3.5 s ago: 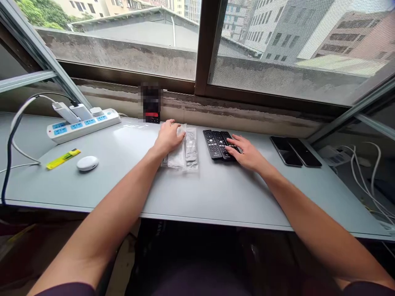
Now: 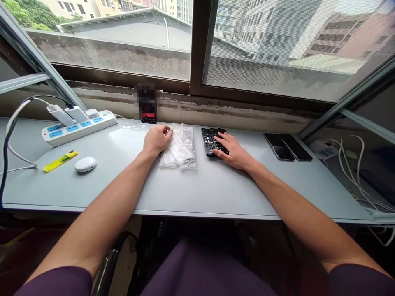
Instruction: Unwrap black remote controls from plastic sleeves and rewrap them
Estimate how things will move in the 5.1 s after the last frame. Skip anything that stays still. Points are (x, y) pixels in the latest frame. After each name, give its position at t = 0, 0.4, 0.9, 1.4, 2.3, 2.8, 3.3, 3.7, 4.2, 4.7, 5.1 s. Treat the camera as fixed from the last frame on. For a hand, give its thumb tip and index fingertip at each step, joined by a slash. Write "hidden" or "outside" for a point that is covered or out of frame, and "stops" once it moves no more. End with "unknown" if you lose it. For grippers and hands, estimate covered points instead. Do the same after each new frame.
clear plastic sleeve: (179, 146) (176, 139) (180, 139) (185, 140) (193, 153) (192, 156) (189, 136) (191, 124) (183, 127) (174, 122) (173, 119)
left hand: (171, 132)/(171, 132) (173, 126)/(171, 118) (177, 122)/(175, 125) (181, 123)/(182, 130) (192, 135)/(181, 142) (195, 133)/(194, 146) (181, 115)/(185, 126) (196, 127)/(200, 137) (188, 128)/(195, 126) (175, 120)/(174, 122) (175, 122)/(172, 123)
right hand: (213, 151)/(212, 138) (213, 151)/(213, 136) (211, 155)/(206, 135) (207, 164)/(203, 148) (207, 167)/(199, 147) (205, 170)/(196, 155) (205, 160)/(201, 155) (215, 147)/(215, 141) (213, 149)/(205, 134) (223, 143)/(221, 138) (210, 153)/(207, 143)

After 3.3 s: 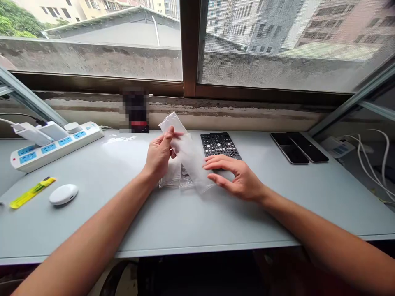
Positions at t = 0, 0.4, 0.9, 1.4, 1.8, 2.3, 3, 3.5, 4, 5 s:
black remote control: (187, 164) (187, 164) (187, 164) (187, 164) (187, 164) (192, 162) (196, 170) (201, 165) (192, 157) (195, 164)
clear plastic sleeve: (188, 168) (188, 168) (188, 168) (188, 168) (188, 168) (192, 163) (197, 171) (202, 166) (193, 162) (195, 165)
clear plastic sleeve: (187, 152) (189, 138) (178, 143) (168, 134) (165, 132) (166, 148) (166, 168) stops
left hand: (176, 125)/(182, 136) (195, 140)/(200, 148) (185, 139)/(194, 134) (170, 129)/(169, 131) (170, 133)/(166, 134) (175, 132)/(170, 130) (192, 140)/(191, 137) (196, 146)/(196, 145) (192, 141)/(174, 120) (177, 123)/(192, 135)
right hand: (210, 178)/(204, 172) (220, 160)/(219, 154) (217, 162)/(207, 146) (228, 150)/(224, 143) (214, 165)/(209, 153) (209, 175)/(203, 176) (224, 171)/(206, 170) (223, 170)/(207, 172) (218, 185)/(208, 166) (204, 185)/(206, 185)

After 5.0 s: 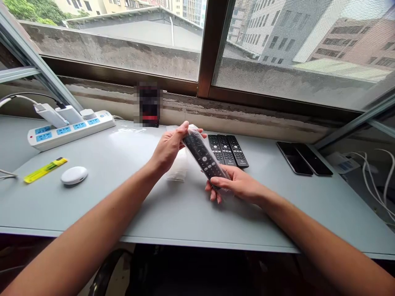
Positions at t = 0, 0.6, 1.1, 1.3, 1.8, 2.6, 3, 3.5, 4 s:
black remote control: (204, 160) (207, 160) (209, 164) (207, 163) (210, 166) (218, 165) (231, 157) (233, 160) (231, 155)
clear plastic sleeve: (205, 161) (204, 157) (203, 154) (201, 152) (200, 150) (150, 121) (161, 131) (177, 149) (177, 153)
left hand: (192, 119)/(202, 133) (195, 124)/(205, 134) (202, 131)/(209, 148) (200, 128)/(208, 147) (202, 131)/(207, 148) (131, 95)/(153, 113) (154, 101)/(159, 116) (181, 136)/(171, 122) (179, 138)/(171, 125)
right hand: (210, 182)/(211, 183) (210, 180)/(210, 182) (210, 180)/(210, 180) (211, 181)/(209, 179) (210, 181)/(209, 179) (224, 158)/(215, 168) (232, 158)/(223, 159) (230, 157)/(220, 156) (235, 148)/(221, 154)

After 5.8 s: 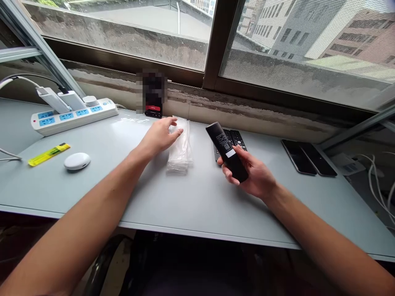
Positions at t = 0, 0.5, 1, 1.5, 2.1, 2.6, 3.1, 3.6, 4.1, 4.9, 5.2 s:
black remote control: (226, 152) (229, 153) (230, 156) (230, 152) (228, 153) (236, 157) (231, 154) (233, 158) (225, 161) (228, 155) (229, 157)
left hand: (182, 130)/(179, 121) (182, 130)/(180, 123) (182, 131)/(181, 125) (182, 131)/(181, 126) (182, 131)/(180, 125) (182, 131)/(180, 126) (182, 132)/(180, 126) (182, 133)/(181, 128) (184, 137)/(184, 132) stops
right hand: (233, 145)/(224, 155) (234, 153)/(220, 153) (231, 154)/(224, 151) (236, 147)/(226, 152) (233, 147)/(223, 147) (230, 155)/(226, 160) (236, 146)/(217, 151) (233, 157)/(221, 158) (230, 156)/(224, 159) (230, 165)/(222, 154) (228, 162)/(221, 157)

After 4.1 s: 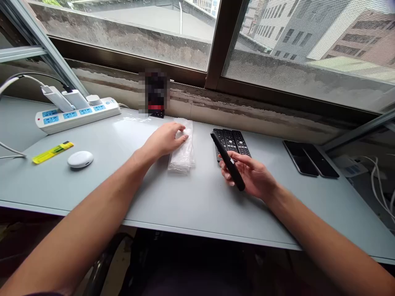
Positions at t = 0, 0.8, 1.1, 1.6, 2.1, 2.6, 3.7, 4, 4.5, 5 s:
black remote control: (227, 161) (230, 155) (231, 157) (228, 150) (232, 160) (236, 158) (226, 157) (225, 157) (226, 156) (231, 158)
right hand: (232, 155)/(226, 159) (232, 165)/(224, 154) (231, 162)/(223, 157) (235, 152)/(225, 150) (228, 171)/(221, 155) (238, 160)/(224, 157) (234, 152)/(224, 154) (235, 153)/(224, 155) (232, 152)/(225, 151) (234, 160)/(222, 154)

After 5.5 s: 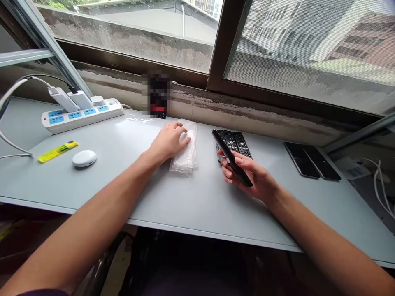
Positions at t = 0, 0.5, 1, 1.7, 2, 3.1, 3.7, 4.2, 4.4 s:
black remote control: (232, 158) (232, 157) (229, 161) (232, 149) (236, 155) (226, 153) (218, 168) (221, 169) (221, 170)
clear plastic sleeve: (185, 147) (185, 147) (185, 147) (185, 144) (186, 135) (185, 135) (186, 135) (190, 140) (190, 141)
left hand: (189, 139)/(187, 133) (189, 139)/(187, 134) (189, 140)/(188, 135) (186, 139)/(185, 125) (188, 129)/(184, 118) (196, 123)/(192, 123) (198, 125)/(195, 127) (204, 132)/(201, 135) (204, 132)/(202, 135)
right hand: (234, 160)/(222, 155) (235, 159)/(221, 155) (229, 161)/(218, 159) (238, 146)/(230, 150) (235, 160)/(227, 154) (232, 156)/(223, 152) (222, 172)/(213, 166) (223, 178)/(213, 165) (223, 176)/(214, 165)

